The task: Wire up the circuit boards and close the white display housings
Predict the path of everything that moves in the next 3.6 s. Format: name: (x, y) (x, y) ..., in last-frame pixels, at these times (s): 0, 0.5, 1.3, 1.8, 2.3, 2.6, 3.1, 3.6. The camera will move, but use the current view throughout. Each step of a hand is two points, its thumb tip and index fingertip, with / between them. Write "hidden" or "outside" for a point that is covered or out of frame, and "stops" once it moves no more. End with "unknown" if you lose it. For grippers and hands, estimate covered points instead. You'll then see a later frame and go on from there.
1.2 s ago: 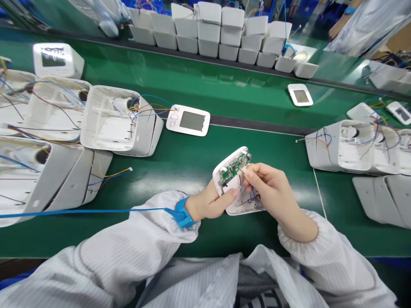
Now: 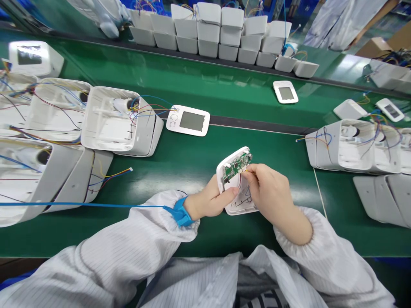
white display panel with green circuit board: (233, 171) (233, 172) (237, 178) (246, 168) (241, 167) (228, 165) (222, 162) (227, 162)
left hand: (239, 189)/(247, 168) (239, 192)/(248, 169) (239, 192)/(250, 176) (247, 204)/(244, 149) (242, 200)/(239, 148) (236, 206)/(240, 155) (224, 195)/(237, 157) (228, 193)/(238, 160)
right hand: (245, 172)/(245, 176) (246, 171)/(246, 177) (246, 171)/(249, 154) (234, 188)/(236, 192) unknown

